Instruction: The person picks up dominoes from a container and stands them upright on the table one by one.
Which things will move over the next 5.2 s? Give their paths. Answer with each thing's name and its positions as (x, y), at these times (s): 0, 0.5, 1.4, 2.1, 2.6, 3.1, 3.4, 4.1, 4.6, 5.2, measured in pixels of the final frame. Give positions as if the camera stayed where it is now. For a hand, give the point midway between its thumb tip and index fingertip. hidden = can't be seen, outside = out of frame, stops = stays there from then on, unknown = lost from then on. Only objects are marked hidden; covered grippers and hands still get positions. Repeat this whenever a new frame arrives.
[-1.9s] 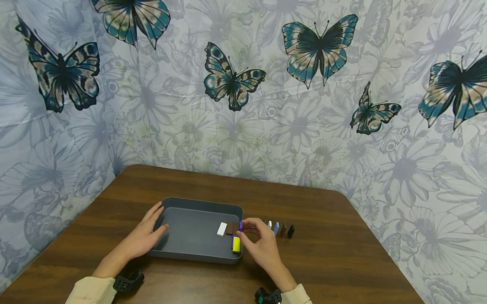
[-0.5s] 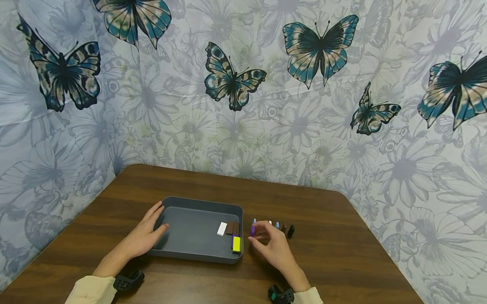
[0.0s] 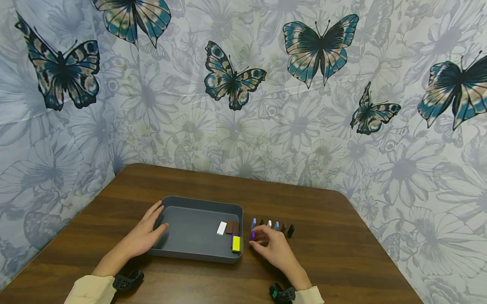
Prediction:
right hand: (250, 240) (251, 243) (251, 241) (252, 238) (252, 234) (247, 233) (240, 232) (226, 229) (222, 228) (219, 228)

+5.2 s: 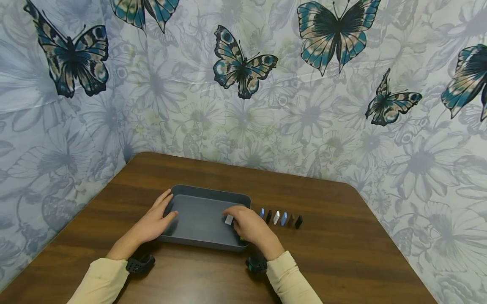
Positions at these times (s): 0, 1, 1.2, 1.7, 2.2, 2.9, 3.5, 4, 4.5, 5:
white domino: (228, 220) (225, 222) (224, 222) (224, 222) (228, 219) (236, 216) (245, 213) (255, 214) (264, 216) (272, 218)
right hand: (227, 219) (220, 225) (219, 224) (221, 224) (226, 222) (234, 219) (244, 216) (254, 217) (263, 218) (271, 220)

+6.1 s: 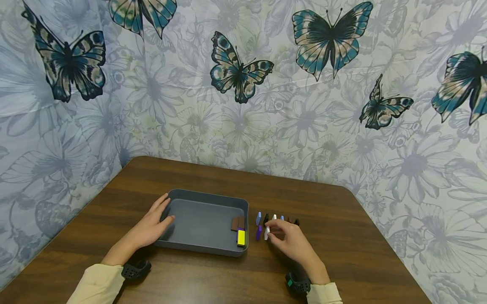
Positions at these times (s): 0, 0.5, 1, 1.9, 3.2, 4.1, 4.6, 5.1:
right hand: (267, 233) (267, 233) (269, 225) (256, 222) (230, 223) (228, 227) (223, 229) (221, 229)

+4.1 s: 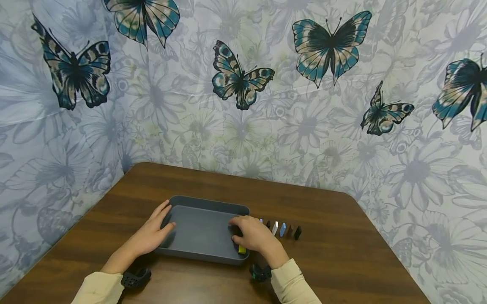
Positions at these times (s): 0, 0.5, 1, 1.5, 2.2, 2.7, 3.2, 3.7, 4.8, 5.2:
brown domino: (234, 231) (230, 232) (228, 233) (225, 236) (223, 233) (226, 231) (228, 231) (235, 232) (254, 226) (265, 225)
right hand: (229, 232) (224, 235) (222, 235) (222, 240) (220, 236) (223, 234) (226, 235) (233, 236) (252, 230) (264, 226)

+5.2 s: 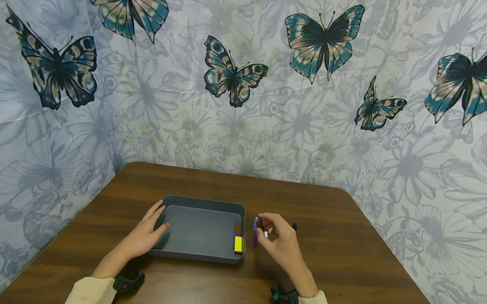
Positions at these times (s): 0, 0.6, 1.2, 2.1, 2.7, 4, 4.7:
brown domino: (260, 224) (270, 223) (276, 226) (274, 237) (274, 238) hidden (271, 235)
right hand: (259, 225) (270, 226) (275, 230) (273, 240) (272, 240) (263, 232) (249, 232)

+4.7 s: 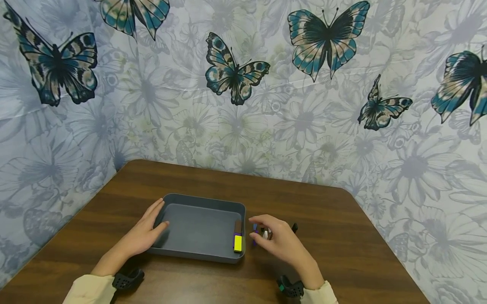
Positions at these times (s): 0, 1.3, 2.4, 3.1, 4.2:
right hand: (249, 231) (228, 243) (226, 241) (229, 239) (230, 230)

